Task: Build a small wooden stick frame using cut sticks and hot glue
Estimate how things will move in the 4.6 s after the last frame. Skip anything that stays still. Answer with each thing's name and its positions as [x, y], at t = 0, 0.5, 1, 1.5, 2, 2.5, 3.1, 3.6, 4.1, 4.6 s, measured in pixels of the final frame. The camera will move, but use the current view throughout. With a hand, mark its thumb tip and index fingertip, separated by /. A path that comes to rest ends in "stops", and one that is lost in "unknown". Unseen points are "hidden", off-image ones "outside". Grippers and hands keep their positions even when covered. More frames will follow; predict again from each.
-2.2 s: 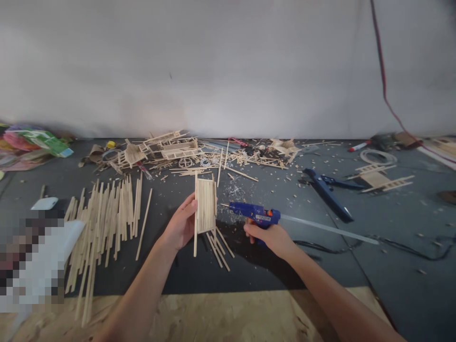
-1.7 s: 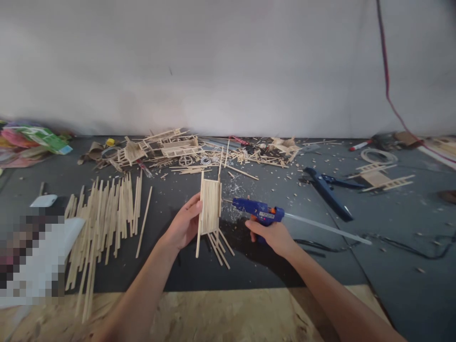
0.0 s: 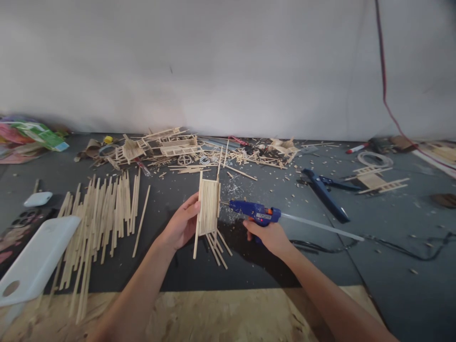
wooden stick frame: [208, 207] [207, 206] [204, 203] [201, 200] [188, 192] [186, 195] [190, 196] [192, 197] [216, 217] [222, 222]
blue hot glue gun: [257, 213] [256, 213] [253, 216] [253, 215] [262, 189] [262, 193] stops
short cut wooden stick: [224, 242] [224, 242] [224, 242] [224, 242] [224, 242] [224, 242] [222, 238] [229, 227] [236, 213] [234, 213]
left hand: [201, 203]/[208, 192] [201, 202]/[208, 191] [196, 199]/[205, 189] [191, 195]/[202, 188] [178, 189]/[189, 182] [180, 193]/[186, 186] [185, 195]/[191, 186] [185, 194]/[193, 186] [214, 217]/[218, 195] [220, 223]/[224, 199]
right hand: [244, 222]/[248, 231] [245, 223]/[250, 234] [245, 226]/[252, 239] [245, 227]/[249, 235] [262, 198]/[259, 201] [225, 240]/[225, 238] [223, 235]/[220, 228] [226, 221]/[225, 218] [235, 205]/[235, 204] [234, 206]/[236, 205]

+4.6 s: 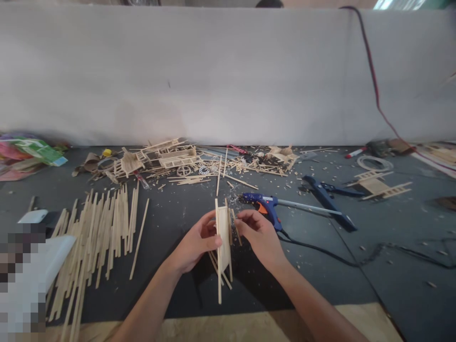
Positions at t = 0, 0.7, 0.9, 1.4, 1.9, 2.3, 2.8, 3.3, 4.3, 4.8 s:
left hand: [222, 240]/[225, 212] [225, 241]/[228, 213] [225, 241]/[227, 213] [224, 240]/[227, 214] [213, 227]/[220, 211] stops
right hand: [236, 220]/[238, 218] [235, 221]/[237, 220] [235, 222]/[235, 221] [234, 222]/[234, 222] [234, 250]/[235, 204] [232, 253]/[231, 207] [232, 251]/[229, 210] [232, 254]/[231, 209] [230, 253]/[228, 213] [230, 254]/[228, 213]

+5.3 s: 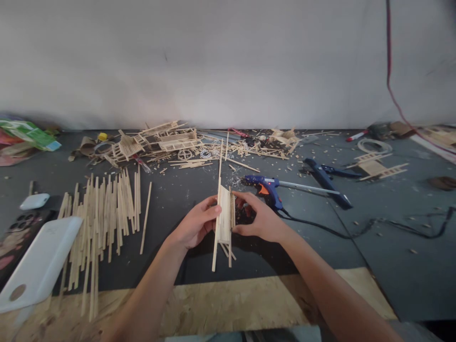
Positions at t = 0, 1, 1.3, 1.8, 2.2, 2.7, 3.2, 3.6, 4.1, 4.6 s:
wooden stick frame: [224, 215] [224, 215] [223, 210] [215, 202] [214, 201] [228, 211] [234, 220] [234, 224] [233, 198] [225, 189]
blue hot glue gun: [266, 184] [266, 184] [266, 184] [266, 186] [271, 175] [280, 182] [278, 183] [278, 184] [290, 180] [275, 190]
short cut wooden stick: [234, 210] [234, 211] [232, 205] [223, 194] [225, 196] [241, 210] hidden hidden hidden hidden
left hand: [221, 208]/[227, 199] [221, 209]/[227, 199] [219, 204]/[225, 193] [209, 199]/[211, 187] [206, 191]/[221, 192] [228, 222]/[231, 200] [233, 232]/[238, 209] [230, 224]/[237, 206] [218, 202]/[220, 195] [214, 196]/[211, 186]
right hand: [234, 230]/[231, 193] [234, 230]/[231, 195] [234, 227]/[235, 189] [274, 194]/[278, 189] [272, 188]/[271, 186] [268, 187]/[268, 186] [261, 196]/[264, 190] [261, 202]/[264, 190] [267, 194]/[272, 184] [262, 195]/[260, 197]

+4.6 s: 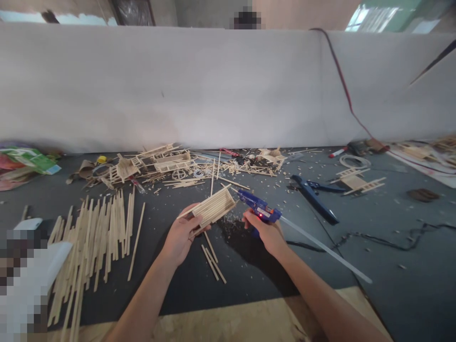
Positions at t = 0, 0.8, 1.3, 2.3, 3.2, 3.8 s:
blue hot glue gun: [261, 208] [259, 210] [257, 211] [256, 213] [249, 220] [245, 223]
right hand: [248, 213]/[247, 215] [244, 216]/[245, 218] [244, 216]/[244, 221] [242, 218]/[243, 224] [238, 225]/[240, 237] [235, 228]/[237, 233]

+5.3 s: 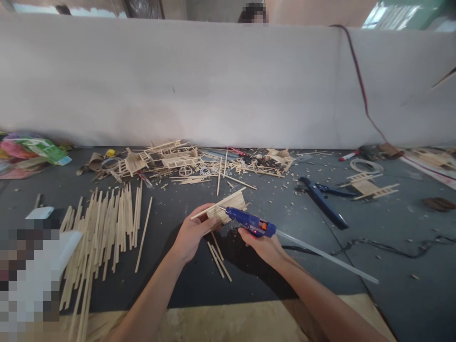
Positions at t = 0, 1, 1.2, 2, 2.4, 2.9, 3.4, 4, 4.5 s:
wooden stick frame: [226, 208] [223, 210] [225, 210] [223, 210] [220, 210] [222, 208] [221, 209] [203, 198] [205, 198]
blue hot glue gun: [253, 224] [255, 223] [253, 224] [253, 221] [258, 218] [263, 213] [265, 213] [265, 200] [262, 197]
left hand: [216, 219]/[216, 206] [217, 219]/[214, 206] [218, 220]/[216, 207] [216, 218]/[213, 206] [215, 217]/[212, 205] [214, 217]/[210, 204] [212, 216]/[209, 204] [196, 206]/[192, 197] [197, 205]/[195, 196]
right hand: [241, 229]/[248, 237] [240, 227]/[245, 238] [240, 228]/[247, 240] [241, 225]/[245, 236] [244, 221]/[245, 228] [249, 215]/[250, 221] [249, 214]/[252, 220] [265, 203]/[262, 204] [224, 253]/[217, 229]

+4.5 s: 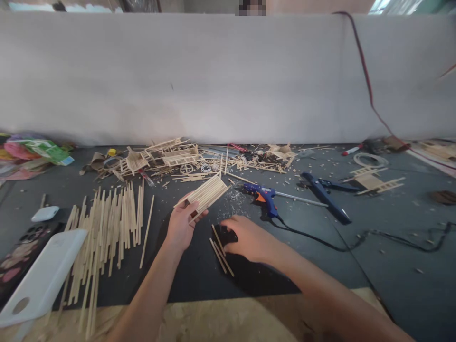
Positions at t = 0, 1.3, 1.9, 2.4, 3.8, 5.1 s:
wooden stick frame: [207, 195] [224, 198] [231, 200] [223, 197] [234, 206] [235, 207]
short cut wooden stick: [219, 240] [242, 204] [247, 202] [243, 206] [249, 206] [244, 205]
left hand: [199, 202]/[196, 194] [211, 210]/[207, 201] [218, 213]/[216, 207] [215, 210]/[211, 205] [223, 218]/[224, 213] [224, 219]/[226, 214]
right hand: [226, 249]/[219, 226] [240, 201]/[239, 205] [246, 197]/[244, 199] [244, 206]/[244, 192] [254, 198]/[254, 196] [251, 200]/[254, 196]

